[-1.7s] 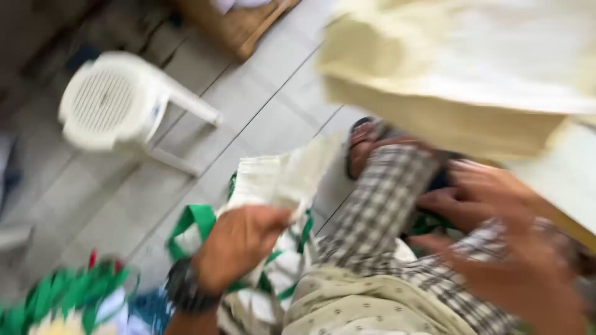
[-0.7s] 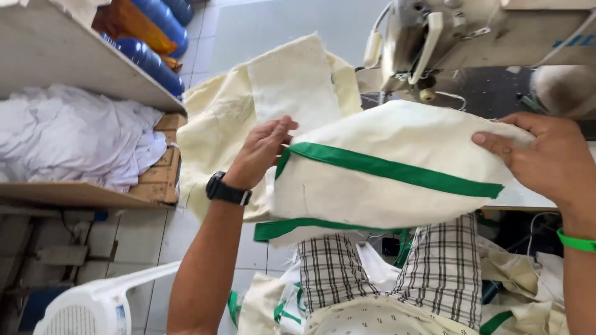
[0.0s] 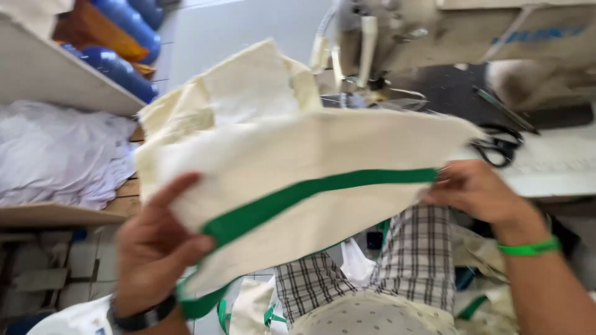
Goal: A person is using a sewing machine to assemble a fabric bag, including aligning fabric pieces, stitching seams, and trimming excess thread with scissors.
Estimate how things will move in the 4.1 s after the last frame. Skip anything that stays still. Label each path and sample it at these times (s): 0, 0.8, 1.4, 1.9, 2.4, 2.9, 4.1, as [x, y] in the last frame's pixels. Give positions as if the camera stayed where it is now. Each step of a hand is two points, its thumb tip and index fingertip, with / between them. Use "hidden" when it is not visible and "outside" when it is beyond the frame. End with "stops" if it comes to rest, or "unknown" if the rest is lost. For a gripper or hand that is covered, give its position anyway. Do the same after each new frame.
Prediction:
white fabric panel with green straps: [303, 186] [241, 156] [266, 180] [260, 165] [278, 151] [284, 179] [221, 151]
left hand: [220, 237]/[204, 186] [152, 150]/[153, 103] [287, 122]/[326, 84] [280, 98]/[272, 79] [222, 73]/[209, 69] [263, 135]/[269, 128] [238, 161]/[231, 139]
right hand: [430, 186]/[436, 173] [355, 174]/[343, 161] [331, 184]/[322, 164] [323, 180]/[298, 158] [347, 136]/[362, 138] [293, 137]/[312, 140] [262, 173]/[247, 135]

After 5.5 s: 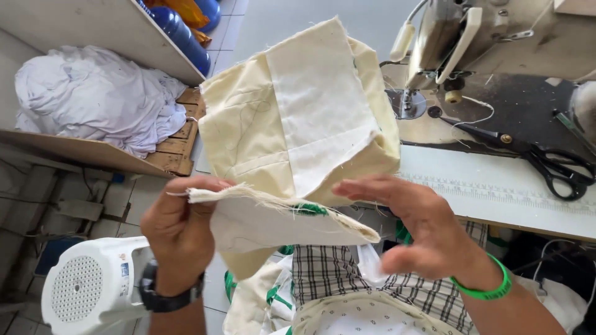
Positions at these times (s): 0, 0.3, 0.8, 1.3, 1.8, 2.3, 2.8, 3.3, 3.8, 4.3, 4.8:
white fabric panel with green straps: [275, 225] [289, 230] [348, 217] [379, 225] [345, 223] [382, 231] [385, 240] [357, 248] [355, 250] [356, 254] [357, 256]
black tailor scissors: [523, 151] [523, 151] [523, 151] [523, 151] [523, 151] [523, 151] [523, 151] [558, 199] [463, 255] [441, 243] [444, 243]
left hand: [212, 189]/[219, 189] [235, 201]/[241, 194] [310, 193]/[314, 180] [324, 189]/[322, 177] [320, 185]/[299, 153] [381, 196]/[383, 203] [391, 213]/[396, 209] [386, 212]/[382, 212] [390, 212]/[391, 208] [387, 223]/[397, 214] [397, 220]/[395, 211]
right hand: [365, 238]/[346, 183] [369, 229]/[370, 202] [402, 195]/[406, 191] [454, 199]/[463, 203] [394, 198]/[395, 191] [404, 203]/[406, 195] [554, 184]/[548, 155] [555, 233]/[561, 193] [469, 313]/[488, 251] [442, 298]/[463, 241] [448, 301]/[469, 245]

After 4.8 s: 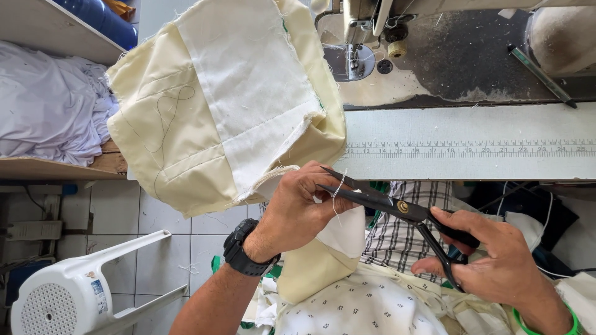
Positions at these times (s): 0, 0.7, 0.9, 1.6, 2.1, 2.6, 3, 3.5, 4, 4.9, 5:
white fabric panel with green straps: [321, 251] [318, 255] [298, 281] outside [268, 152] [258, 135] [212, 82] [241, 90] [256, 61] [261, 71] [259, 68]
cream and white fabric bag body: [225, 102] [225, 102] [225, 102] [261, 258] [281, 258] [298, 229] stops
black tailor scissors: [414, 212] [474, 90] [465, 89] [471, 91] stops
left hand: [359, 204]/[357, 194] [339, 203]/[344, 191] [298, 240]/[310, 241] outside/[8, 245] [323, 74]/[313, 70] [300, 165]/[306, 155] outside [346, 98]/[328, 46] [361, 102]/[346, 35] [370, 100]/[352, 41] [369, 100]/[351, 40]
right hand: [424, 269]/[439, 210] [473, 139]/[491, 100] [462, 144]/[463, 95] [286, 295]/[288, 289] [301, 236]/[312, 222] [365, 145]/[377, 128] [354, 166]/[359, 158] [352, 166]/[360, 146] [376, 72]/[378, 57] [371, 63]/[370, 56] [367, 67]/[365, 61]

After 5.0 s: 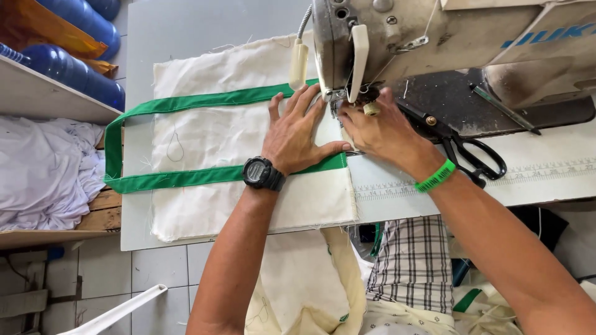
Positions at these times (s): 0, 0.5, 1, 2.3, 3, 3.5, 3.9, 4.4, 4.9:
white fabric panel with green straps: [244, 140] [242, 141] [331, 183] stops
cream and white fabric bag body: [305, 284] [305, 284] [305, 284] outside outside [115, 152] [209, 143] [216, 139] [211, 144]
left hand: [351, 149]/[326, 96] [345, 146]/[326, 99] [309, 169]/[298, 143] [222, 315]/[217, 315] outside [238, 16]/[226, 27] [300, 60]/[299, 59] [308, 77]/[306, 71] [309, 88]/[300, 88]
right hand: [344, 119]/[342, 114] [377, 104]/[379, 108] [409, 251]/[392, 231] [321, 314]/[331, 312] [279, 301]/[266, 287] [292, 208]/[282, 184] [323, 174]/[312, 157] [338, 170]/[329, 162] [336, 177]/[325, 171]

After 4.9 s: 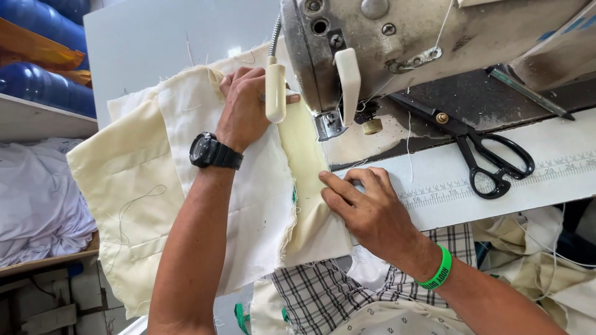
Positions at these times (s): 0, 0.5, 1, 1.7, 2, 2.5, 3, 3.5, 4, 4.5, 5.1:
white fabric panel with green straps: [326, 242] [326, 242] [326, 242] [326, 242] [342, 234] [349, 224] [356, 237] [348, 239] [349, 248] [342, 288] [250, 270]
cream and white fabric bag body: [191, 181] [195, 182] [195, 181] [199, 183] [199, 174] [210, 165] [208, 170] [207, 170] [211, 175] [212, 191] [204, 137]
left hand: [296, 93]/[287, 94] [300, 97]/[290, 91] [299, 95]/[288, 87] [325, 143]/[312, 111] [336, 162]/[317, 106] [348, 147]/[328, 93] [347, 148]/[328, 92] [347, 148]/[317, 111] [348, 148]/[325, 98] [288, 260]/[272, 251] [282, 149]/[270, 136]
right hand: [339, 197]/[325, 192] [342, 196]/[324, 190] [344, 197]/[323, 187] [342, 198]/[321, 186] [341, 194]/[332, 183] [357, 179]/[348, 173] [358, 180]/[348, 174] [357, 178]/[348, 175] [357, 178]/[347, 175] [353, 188]/[347, 178] [342, 194]/[340, 181]

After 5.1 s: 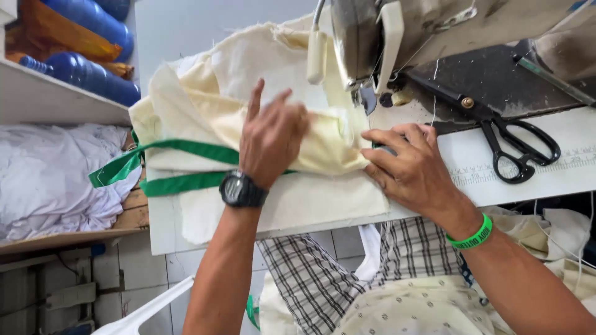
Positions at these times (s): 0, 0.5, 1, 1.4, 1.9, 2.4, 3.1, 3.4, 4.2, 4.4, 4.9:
white fabric panel with green straps: [279, 200] [309, 205] [379, 206] [368, 211] [376, 211] [380, 207] [383, 203] [373, 204] [384, 204] [383, 203] [378, 202]
cream and white fabric bag body: [237, 98] [257, 113] [255, 157] [261, 159] [271, 160] [271, 158] [270, 148] [267, 151] [278, 149] [277, 149] [271, 153]
left hand: [308, 114]/[297, 101] [324, 156]/[336, 146] [360, 217]/[364, 214] [356, 205]/[361, 207] [371, 206]/[369, 206] [359, 210]/[371, 212] [364, 211]/[373, 213] [368, 200]/[370, 199] [358, 212]/[366, 214] [358, 211]/[366, 215] [365, 218]/[372, 218]
right hand: [360, 162]/[359, 151] [366, 161]/[368, 156] [376, 168]/[362, 155] [388, 215]/[385, 211] [394, 224]/[392, 215] [394, 221]/[391, 211] [398, 219]/[395, 210] [396, 220]/[388, 208] [401, 219]/[398, 212] [401, 218]/[398, 212] [445, 227]/[436, 210]

